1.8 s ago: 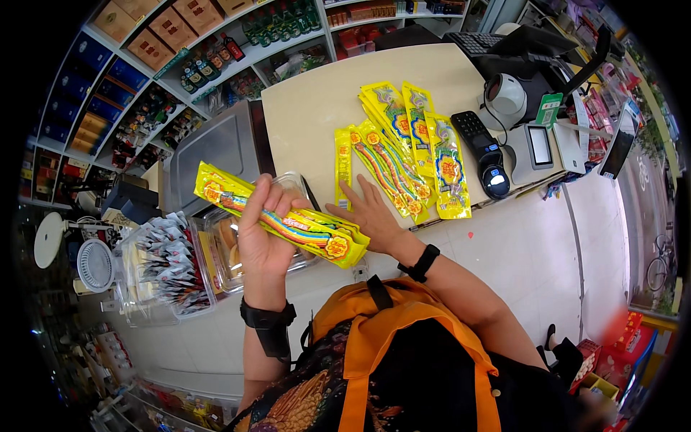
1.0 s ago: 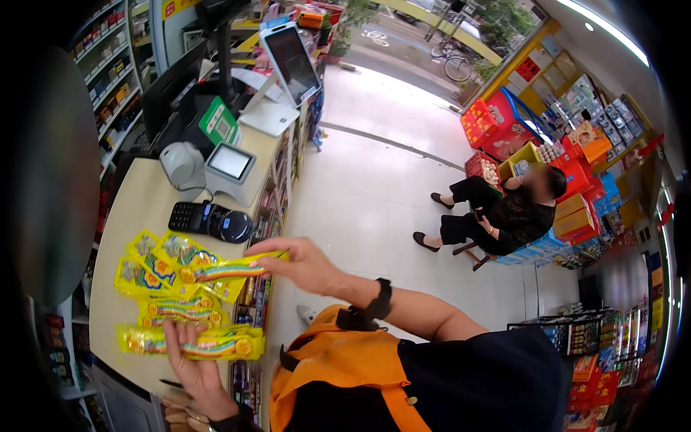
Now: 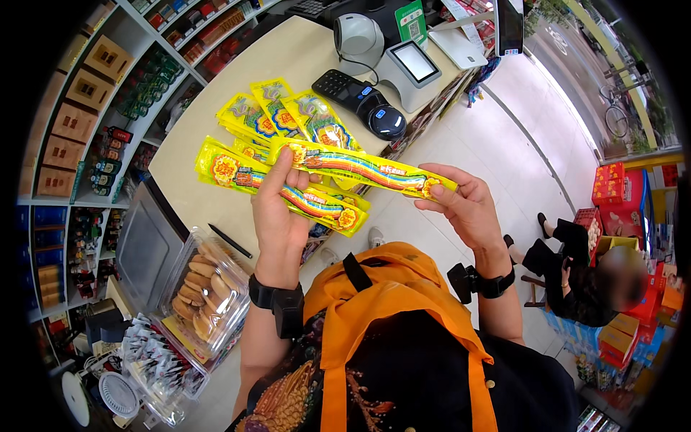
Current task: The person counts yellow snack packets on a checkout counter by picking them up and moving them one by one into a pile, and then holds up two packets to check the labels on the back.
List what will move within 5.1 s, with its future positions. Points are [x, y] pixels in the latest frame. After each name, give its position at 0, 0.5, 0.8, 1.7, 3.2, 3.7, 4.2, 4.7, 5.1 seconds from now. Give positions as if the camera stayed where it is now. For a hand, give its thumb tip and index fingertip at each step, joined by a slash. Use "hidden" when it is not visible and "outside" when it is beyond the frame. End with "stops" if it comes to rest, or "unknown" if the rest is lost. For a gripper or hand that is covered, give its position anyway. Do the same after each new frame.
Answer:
bundle of narrow yellow candy packets: [283, 189] [294, 191] [311, 190] [353, 185] [294, 193] [387, 179] [397, 176] [220, 236] [194, 283]
narrow yellow rainbow candy packet: [362, 168] [381, 172] [416, 183] [413, 160] [295, 163] [418, 156] [440, 169] hidden hidden
left hand: [287, 150]/[289, 162] [299, 158]/[299, 165] [316, 155]/[310, 164] [369, 161]/[370, 149] [292, 159]/[300, 141] [398, 156]/[402, 149] [391, 136]/[404, 146] [177, 207]/[190, 220] [153, 270]/[162, 274]
right hand: [434, 185]/[420, 167] [444, 187]/[432, 179] [441, 203]/[431, 198] [414, 198]/[406, 201] [354, 179]/[341, 176] [431, 194]/[416, 188] [452, 221]/[447, 223] [335, 204]/[334, 186] [292, 201]/[290, 185]

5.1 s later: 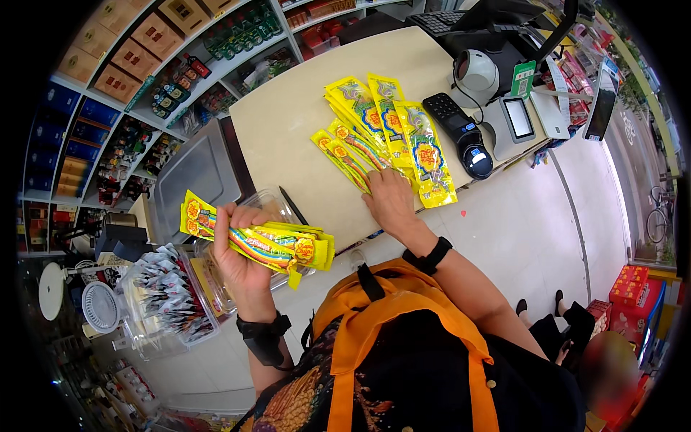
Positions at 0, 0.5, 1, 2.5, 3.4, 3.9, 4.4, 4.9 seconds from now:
bundle of narrow yellow candy packets: [257, 238] [300, 214] [392, 193] [428, 202] [466, 213] [468, 203] [347, 177] [347, 174]
narrow yellow rainbow candy packet: [344, 162] [370, 159] [439, 179] [504, 198] [478, 220] hidden hidden hidden
left hand: [217, 208]/[225, 216] [289, 182]/[291, 187] [405, 168]/[412, 157] [439, 173]/[444, 173] [473, 203]/[478, 188] [487, 202]/[481, 175] [321, 145]/[310, 136] [323, 145]/[318, 139]
right hand: [368, 196]/[373, 181] [393, 192]/[395, 183] [458, 215]/[454, 208] [500, 233]/[493, 218] [467, 260]/[487, 211] [461, 255]/[472, 243] [383, 197]/[384, 196] [373, 203]/[381, 183]

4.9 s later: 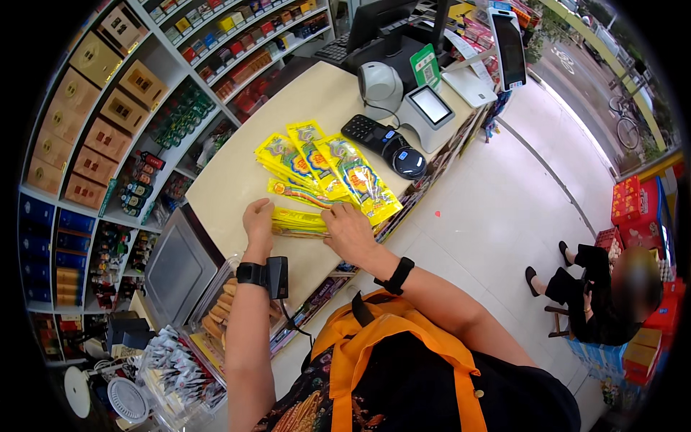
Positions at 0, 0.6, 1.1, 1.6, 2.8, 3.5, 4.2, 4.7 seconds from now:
bundle of narrow yellow candy packets: [299, 222] [315, 220] [318, 218] [318, 223] [311, 225] [313, 222] [315, 230] [321, 232]
narrow yellow rainbow candy packet: [302, 194] [302, 194] [302, 194] [302, 194] [302, 194] [302, 194] [308, 198] [317, 213]
left hand: [271, 204]/[267, 200] [300, 237]/[301, 203] [296, 234]/[312, 205] [302, 227]/[312, 209] [293, 232]/[300, 214] [292, 229]/[301, 212] [300, 233]/[307, 224] [308, 229]/[315, 220]
right hand: [329, 239]/[328, 219] [345, 233]/[345, 226] [344, 232]/[345, 220] [330, 241]/[341, 204] [352, 241]/[352, 236] [351, 240]/[356, 229] [343, 209]/[349, 198] [356, 227]/[354, 220]

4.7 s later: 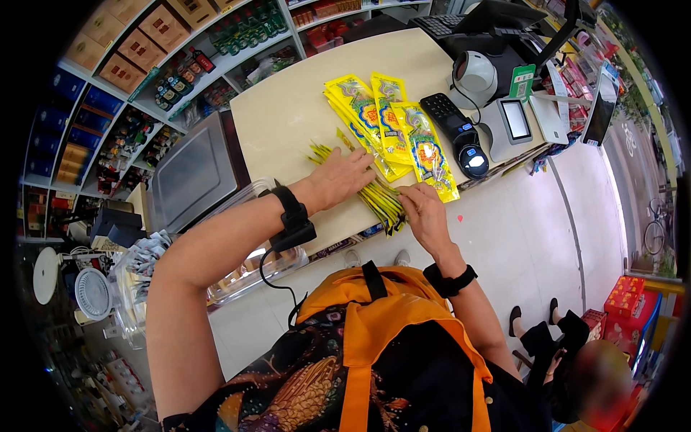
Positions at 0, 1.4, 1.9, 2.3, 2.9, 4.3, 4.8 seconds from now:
bundle of narrow yellow candy packets: [365, 189] [459, 226] [482, 257] [478, 288] [558, 329] [598, 276] [610, 253]
left hand: [352, 181]/[364, 175] [438, 234]/[461, 214] [480, 280]/[500, 227] [488, 227]/[495, 231] [563, 295]/[566, 288] [588, 286]/[581, 284] [611, 263]/[599, 257]
right hand: [403, 200]/[402, 191] [484, 251]/[494, 238] [463, 298]/[458, 298] [489, 335]/[473, 303] [558, 365]/[563, 335] [610, 275]/[609, 264] [617, 247]/[617, 247]

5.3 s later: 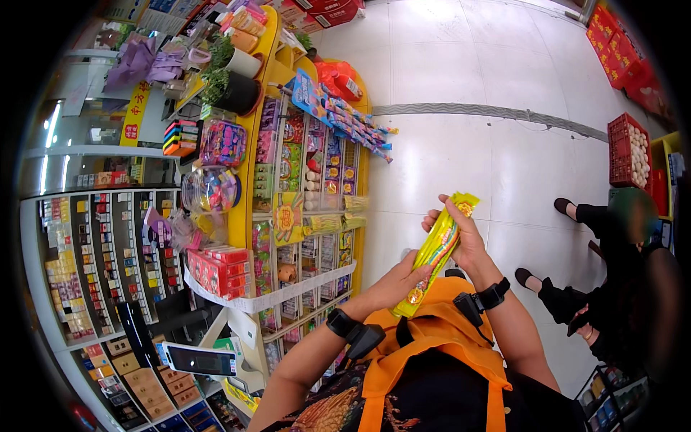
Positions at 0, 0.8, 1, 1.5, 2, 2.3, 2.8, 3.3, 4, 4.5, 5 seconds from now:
bundle of narrow yellow candy packets: [436, 252] [349, 189] [348, 183] hidden hidden hidden hidden hidden hidden hidden hidden
left hand: [429, 267]/[426, 259] [351, 190]/[345, 196] [351, 183]/[344, 188] [343, 171]/[341, 171] [349, 164]/[347, 164] [368, 181]/[356, 172] [355, 227]/[358, 225] [315, 348]/[315, 342] [280, 427]/[278, 424] [253, 402]/[255, 406] [254, 395]/[243, 393]
right hand: [450, 200]/[440, 199] [478, 182]/[473, 186] [473, 186]/[469, 191] [471, 194]/[470, 200] [469, 191]/[468, 196] [467, 175]/[465, 179] [417, 134]/[417, 139] [312, 270]/[311, 269] outside [268, 418]/[263, 411] [275, 415]/[265, 407]

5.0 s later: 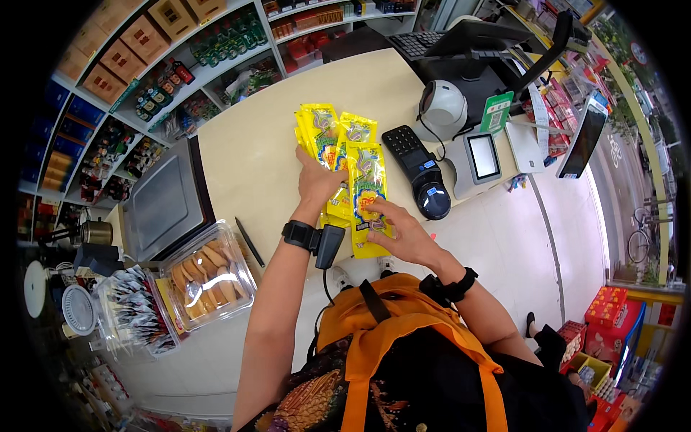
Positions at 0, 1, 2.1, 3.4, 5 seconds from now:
stack of wide yellow candy packets: [345, 173] [347, 226] [373, 220] [364, 202] [376, 192]
left hand: [347, 172]/[301, 146] [328, 233]/[342, 206] [362, 214]/[338, 193] [321, 276]/[322, 252] [316, 222]/[325, 210]
right hand: [372, 237]/[370, 208] [374, 229]/[357, 205] [376, 241]/[371, 220] [368, 213]/[373, 189] [414, 207]/[410, 208]

